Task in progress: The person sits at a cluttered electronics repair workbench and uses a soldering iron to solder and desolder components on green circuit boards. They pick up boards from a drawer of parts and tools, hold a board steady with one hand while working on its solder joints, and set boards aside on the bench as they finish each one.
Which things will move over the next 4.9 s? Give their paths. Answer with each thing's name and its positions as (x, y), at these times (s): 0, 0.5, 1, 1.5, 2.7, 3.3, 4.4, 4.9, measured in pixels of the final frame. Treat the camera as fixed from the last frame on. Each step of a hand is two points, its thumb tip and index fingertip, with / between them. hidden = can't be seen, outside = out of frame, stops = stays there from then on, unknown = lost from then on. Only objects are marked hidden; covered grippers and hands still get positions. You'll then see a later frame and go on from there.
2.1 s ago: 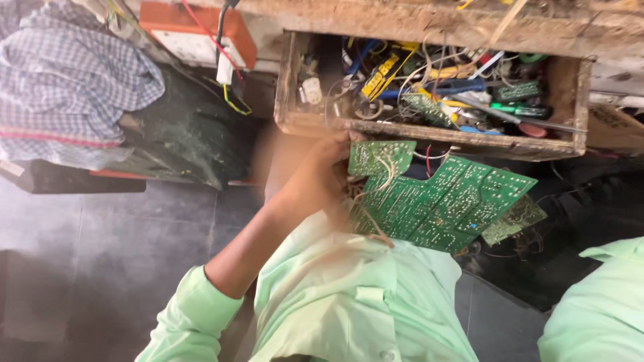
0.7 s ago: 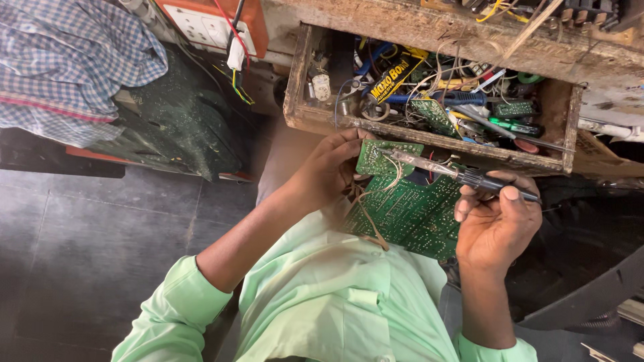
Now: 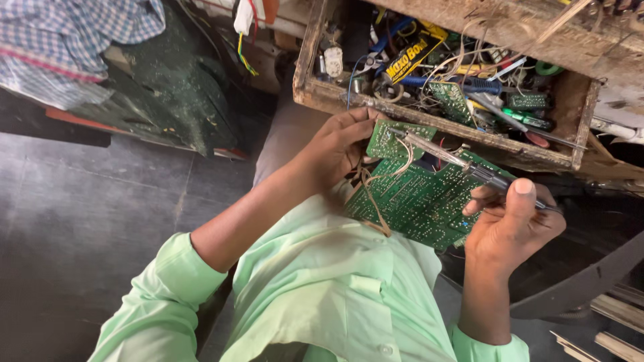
soldering iron with black handle: (473, 170) (478, 167) (478, 170) (476, 172) (493, 164) (486, 175) (517, 168) outside
small green circuit board with beige wires: (399, 142) (403, 141) (402, 141) (403, 142) (404, 139) (405, 143) hidden (383, 133)
left hand: (374, 122)/(385, 121) (379, 123)/(391, 124) (379, 124)/(386, 125) (377, 122)/(389, 125) (387, 115)/(398, 121) (380, 117)/(388, 121) (472, 192)/(469, 182) (627, 201)/(635, 192)
right hand: (526, 182)/(503, 196) (539, 178)/(508, 189) (535, 181)/(502, 193) (537, 180)/(503, 195) (547, 180)/(518, 184) (552, 195)/(526, 193) (480, 209)/(526, 194) (614, 214)/outside

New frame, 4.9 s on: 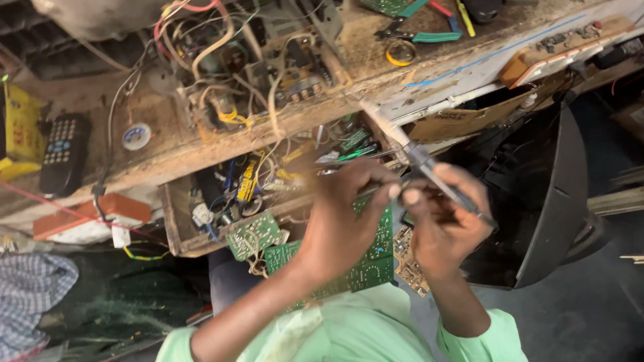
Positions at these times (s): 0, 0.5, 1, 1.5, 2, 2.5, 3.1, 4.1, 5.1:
soldering iron with black handle: (415, 155) (545, 119) (518, 130) (481, 108) (450, 108) (447, 108) (445, 108) (437, 109) (448, 115)
left hand: (393, 189)/(390, 181) (386, 39)/(392, 25) (383, 45)/(379, 43) (384, 58)/(380, 52) (384, 75)/(379, 65) (384, 74)/(379, 65) (378, 69)/(375, 66) (374, 66)/(372, 65) (387, 44)/(385, 36)
right hand: (412, 193)/(442, 174) (510, 156)/(549, 151) (502, 166)/(527, 157) (524, 129)/(501, 117) (487, 119)/(465, 113) (485, 118)/(462, 112) (482, 118)/(460, 116) (472, 121)/(452, 121) (481, 128)/(462, 127)

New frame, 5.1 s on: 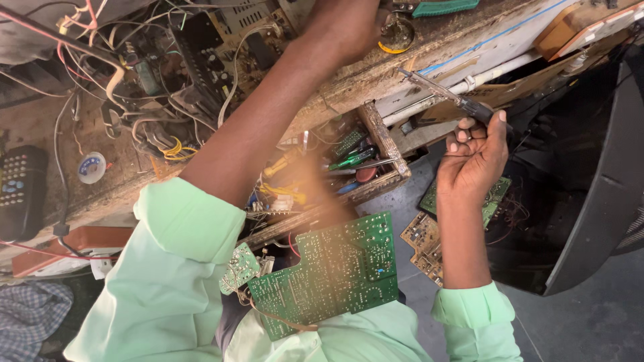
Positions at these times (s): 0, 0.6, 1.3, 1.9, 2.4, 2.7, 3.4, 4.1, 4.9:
soldering iron with black handle: (465, 103) (469, 110) (407, 141) (344, 172) (403, 155) (404, 146) (395, 147) stops
right hand: (507, 119)/(483, 118) (512, 124)/(487, 121) (522, 188)/(507, 181) (303, 217)/(323, 182) (355, 208)/(395, 175) (357, 200)/(409, 161) (354, 194)/(405, 158) (358, 194)/(408, 153) (360, 193)/(411, 154)

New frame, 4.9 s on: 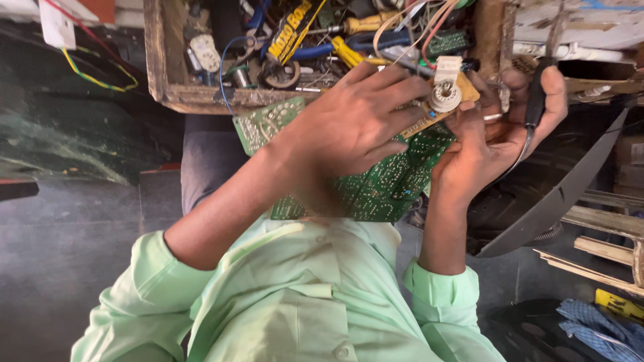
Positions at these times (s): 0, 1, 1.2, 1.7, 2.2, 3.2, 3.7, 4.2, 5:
soldering iron with black handle: (545, 65) (556, 105) (482, 122) (463, 127) (461, 126) (453, 127) stops
small green and tan circuit board with white socket: (440, 103) (400, 77) (397, 76) (399, 78) (400, 77) (402, 75) stops
left hand: (398, 144)/(420, 113) (376, 80)/(376, 66) (374, 78)/(374, 66) (381, 80)/(378, 64) (385, 81)/(382, 68) (386, 77)/(382, 66) (383, 75)/(380, 60) (385, 75)/(380, 63) (380, 70)/(377, 56)
right hand: (462, 102)/(545, 85) (615, 134)/(570, 117) (526, 138)/(504, 126) (499, 144)/(484, 129) (495, 141)/(477, 129) (488, 145)/(472, 130) (486, 146)/(471, 130) (484, 148)/(470, 131) (481, 148)/(467, 129)

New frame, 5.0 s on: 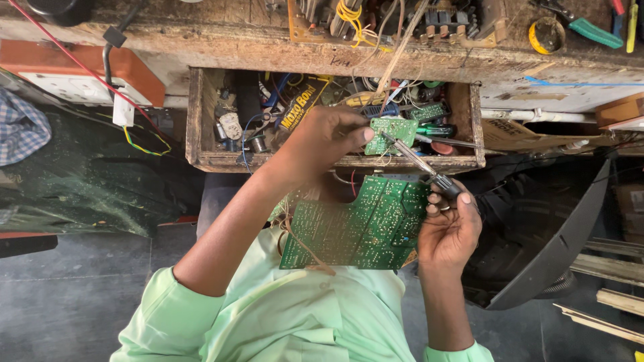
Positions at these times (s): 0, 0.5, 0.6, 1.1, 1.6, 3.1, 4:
soldering iron with black handle: (439, 179) (439, 181) (440, 181) (438, 181) (438, 181) (471, 181) (471, 180)
right hand: (467, 197)/(453, 181) (469, 198)/(452, 183) (470, 198)/(453, 182) (468, 198)/(452, 182) (469, 198)/(453, 183) (501, 203)/(485, 187) (503, 204)/(487, 189)

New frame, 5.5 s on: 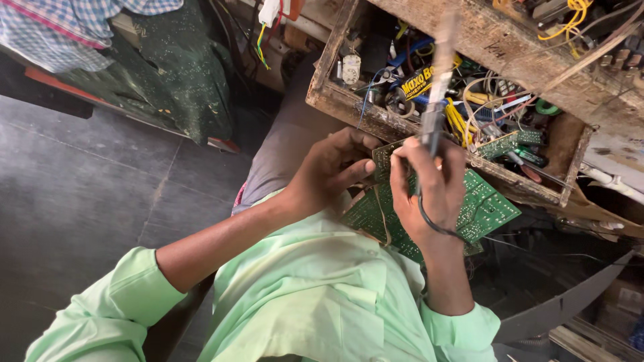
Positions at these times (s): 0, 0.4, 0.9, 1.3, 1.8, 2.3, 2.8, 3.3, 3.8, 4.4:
soldering iron with black handle: (433, 117) (461, 134) (507, 139) (456, 127) (449, 184) (436, 176) (432, 160) (418, 156) (412, 153) (409, 158)
small green circuit board with beige wires: (388, 160) (414, 161) (440, 164) (407, 163) (380, 146) (387, 144) stops
left hand: (371, 166)/(376, 148) (392, 176)/(403, 159) (417, 172)/(429, 162) (396, 160)/(402, 153) (353, 143)/(376, 138) (354, 143)/(380, 136) (354, 140)/(378, 135) (359, 137)/(381, 134) (356, 137)/(376, 136) (357, 137)/(373, 135)
right hand: (392, 156)/(412, 140) (414, 185)/(439, 167) (421, 189)/(488, 173) (397, 178)/(434, 157) (477, 221)/(472, 190) (478, 199)/(473, 184) (460, 168)/(463, 164) (436, 161)/(449, 155) (427, 157)/(443, 156) (423, 164)/(441, 161)

